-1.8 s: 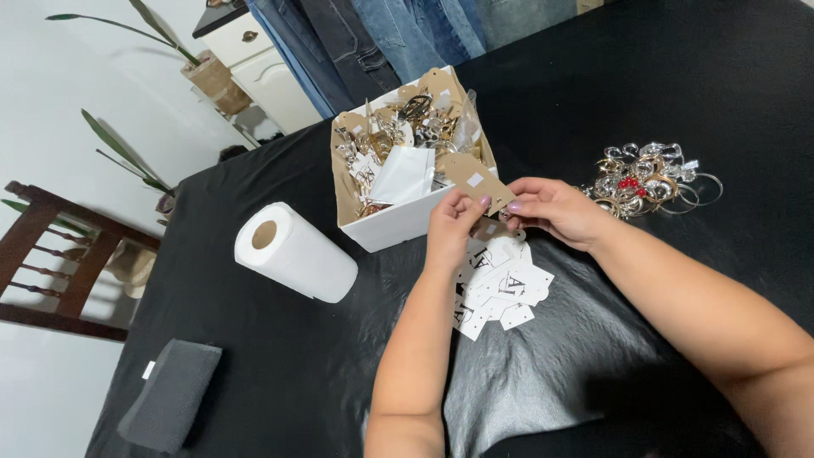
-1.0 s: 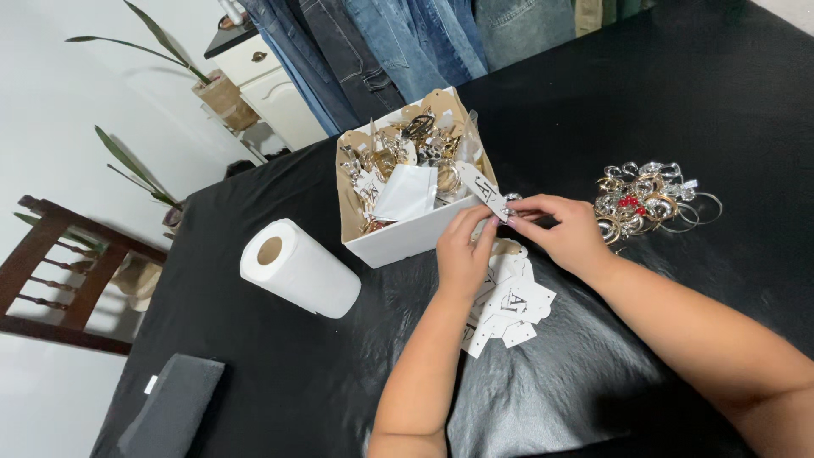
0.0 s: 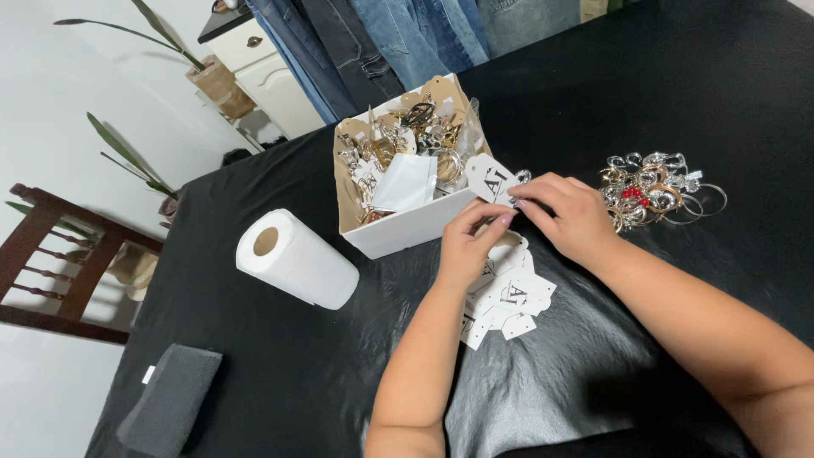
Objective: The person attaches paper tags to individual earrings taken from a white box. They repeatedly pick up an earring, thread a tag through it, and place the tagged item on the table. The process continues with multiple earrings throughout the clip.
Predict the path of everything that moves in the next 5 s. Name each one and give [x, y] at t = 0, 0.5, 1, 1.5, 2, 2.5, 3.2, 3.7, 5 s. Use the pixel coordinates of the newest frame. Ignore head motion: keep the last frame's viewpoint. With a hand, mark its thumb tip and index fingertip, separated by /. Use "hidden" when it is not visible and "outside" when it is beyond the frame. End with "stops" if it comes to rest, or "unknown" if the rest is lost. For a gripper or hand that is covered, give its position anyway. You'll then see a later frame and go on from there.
white and brown paper tag: [492, 179] [486, 184] [491, 188] [498, 192] [484, 182] [492, 182] [512, 205] [494, 210] [521, 240]
chunky silver earring: [516, 204] [511, 206] [512, 210] [512, 216] [633, 183] hidden hidden hidden hidden
chunky silver earring: [523, 177] [525, 180] [525, 183] [522, 191] [519, 199] [517, 205] [520, 213] [519, 206] [545, 209]
left hand: [508, 218]/[510, 213] [501, 210]/[500, 203] [503, 214]/[505, 206] [502, 218]/[504, 212] [488, 212]/[493, 207] [492, 213]/[489, 203] [507, 215]/[515, 204] [478, 204]/[484, 202] [516, 223]/[510, 205]
right hand: [518, 199]/[511, 192] [518, 206]/[515, 193] [517, 207]/[512, 195] [514, 216]/[508, 206] [627, 186]/[618, 178] [519, 214]/[521, 202] [516, 216]/[511, 220] [516, 200]/[514, 208] [550, 209]/[557, 215]

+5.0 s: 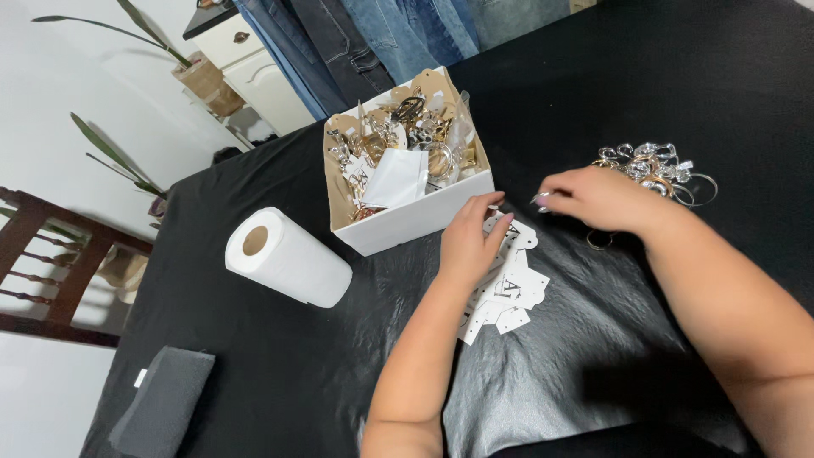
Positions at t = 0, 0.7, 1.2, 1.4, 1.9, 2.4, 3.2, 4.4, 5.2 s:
white cardboard box of jewelry: [408, 163] [408, 163] [408, 163] [408, 163] [408, 163] [408, 163] [410, 164] [407, 149] [402, 146]
white plastic pouch: [398, 177] [398, 177] [398, 177] [398, 177] [398, 177] [398, 177] [408, 112] [387, 98] [436, 111]
clear plastic bag: [458, 129] [458, 129] [446, 129] [444, 128] [441, 100] [392, 131] [359, 172] stops
left hand: [509, 216]/[503, 198] [491, 227]/[478, 234] [469, 213]/[460, 219] [455, 209]/[448, 214] [429, 196]/[429, 205] [320, 201]/[326, 186] [364, 224]/[380, 218] [387, 278]/[401, 259] [384, 285]/[399, 267]
right hand: [543, 202]/[550, 207] [491, 144]/[488, 138] [458, 131]/[468, 126] [468, 145]/[458, 133] [454, 87]/[454, 79] [429, 119]/[416, 101] [426, 64]/[420, 52] [415, 185]/[420, 187] [414, 228]/[400, 221]

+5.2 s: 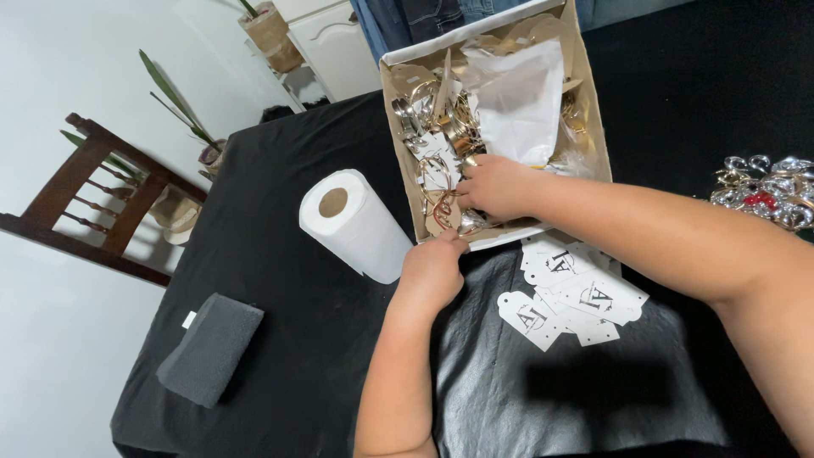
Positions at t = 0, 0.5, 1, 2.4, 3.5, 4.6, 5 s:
white cardboard box of jewelry: [490, 125] [493, 129] [491, 127] [494, 158] stops
white and brown paper tag: hidden hidden hidden [601, 136] [662, 205] [607, 191] [628, 157]
white and brown paper tag: hidden hidden hidden hidden [615, 272] [619, 251] [619, 251]
chunky silver earring: hidden hidden hidden [550, 154] [641, 241] [634, 196] [630, 196]
chunky silver earring: hidden hidden hidden [569, 169] [658, 244] [637, 210] hidden
left hand: [446, 268]/[464, 253] [447, 261]/[464, 248] [447, 263]/[463, 250] [532, 155]/[530, 147] [633, 247]/[641, 226] [601, 222]/[599, 219] [622, 198]/[621, 188]
right hand: [484, 215]/[469, 204] [488, 188]/[498, 161] [468, 174]/[474, 173] [596, 121]/[590, 113] [653, 189]/[644, 181] [643, 197]/[641, 195] [639, 205]/[636, 193]

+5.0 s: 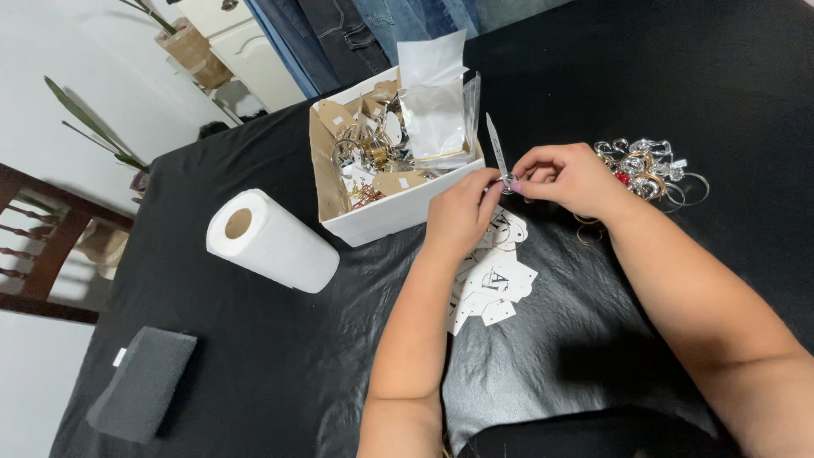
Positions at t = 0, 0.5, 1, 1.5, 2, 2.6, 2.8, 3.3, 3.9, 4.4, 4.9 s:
white and brown paper tag: [497, 150] [490, 159] [486, 165] [508, 220] [508, 220] [508, 220] [508, 220] [511, 215] [529, 150] [500, 164] [502, 189]
chunky silver earring: [507, 183] [508, 189] [516, 175] [514, 171] [511, 174] [513, 170] [512, 175] [592, 186] hidden hidden hidden
chunky silver earring: hidden hidden hidden hidden hidden hidden hidden [513, 200] [520, 189] [518, 192] [520, 174]
left hand: [499, 186]/[500, 177] [491, 184]/[493, 183] [489, 184]/[497, 180] [493, 181]/[501, 178] [499, 182]/[508, 180] [503, 177]/[512, 174] [502, 178]/[510, 177] [507, 226]/[509, 202] [476, 165]/[507, 164] [506, 187]/[507, 183] [495, 206]/[485, 202]
right hand: [516, 191]/[514, 180] [516, 188]/[514, 181] [514, 181]/[508, 172] [514, 171]/[511, 162] [511, 173]/[511, 163] [514, 170]/[517, 159] [512, 175]/[514, 163] [586, 184]/[586, 182] [525, 182]/[523, 169] [518, 187]/[514, 177] [520, 179]/[514, 172]

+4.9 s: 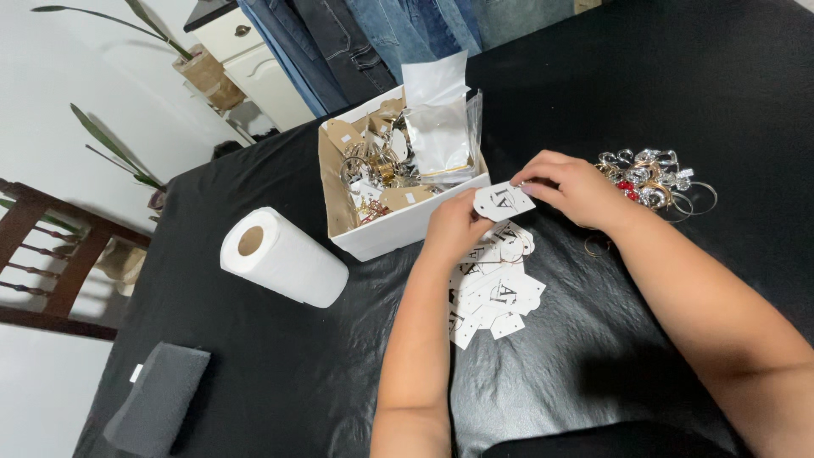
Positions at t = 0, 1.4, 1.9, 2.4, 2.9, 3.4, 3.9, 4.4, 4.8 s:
white and brown paper tag: [504, 201] [512, 236] stops
white and brown paper tag: hidden hidden hidden hidden [475, 236] [492, 207] [483, 193] [503, 180] [487, 180]
chunky silver earring: [521, 186] [513, 197] [525, 207] hidden hidden hidden hidden hidden hidden
gold hoop earring: hidden hidden hidden hidden [505, 232] [515, 197] [514, 188] [524, 177] [523, 179]
gold hoop earring: hidden hidden hidden hidden [503, 253] [518, 215] [519, 199] [515, 193] [513, 192]
left hand: [497, 218]/[488, 214] [500, 200]/[506, 194] [515, 210]/[514, 200] [504, 247]/[500, 200] [465, 248]/[460, 211] [502, 218]/[500, 203] [496, 199]/[495, 180] [504, 197]/[500, 183] [509, 196]/[497, 182]
right hand: [521, 190]/[516, 184] [511, 195]/[508, 190] [522, 201]/[519, 195] [536, 218]/[531, 207] [501, 236]/[497, 228] [518, 196]/[512, 189] [520, 180]/[518, 174] [531, 165]/[532, 161] [535, 161]/[535, 159]

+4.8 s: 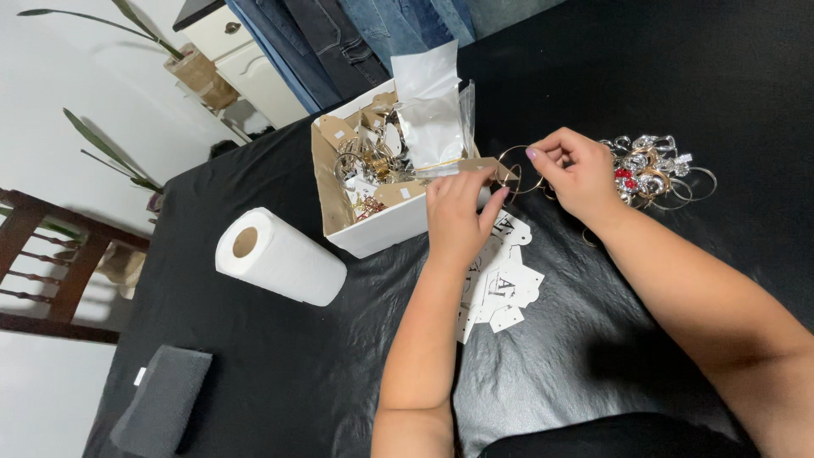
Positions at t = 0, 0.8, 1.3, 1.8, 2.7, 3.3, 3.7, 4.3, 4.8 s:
white and brown paper tag: [483, 172] [498, 186] [490, 188] [487, 199] [484, 201] [517, 195] [515, 191] [510, 199] [477, 249]
gold hoop earring: [520, 169] [522, 170] [598, 153] hidden hidden hidden hidden hidden hidden
gold hoop earring: [510, 183] [510, 200] [504, 197] [517, 204] [513, 203] [522, 200] [535, 191] [531, 189] [572, 173]
left hand: [506, 188]/[493, 174] [497, 190]/[493, 171] [487, 191]/[488, 191] [495, 187]/[492, 185] [492, 189]/[491, 184] [499, 188]/[502, 183] [506, 194]/[498, 198] [507, 196]/[505, 182] [479, 235]/[477, 235]
right hand: [532, 151]/[532, 148] [535, 148]/[535, 145] [592, 165]/[587, 148] [514, 197]/[508, 191] [512, 191]/[503, 192] [513, 173]/[502, 172] [517, 168]/[505, 168] [523, 168]/[512, 169] [583, 155]/[571, 159]

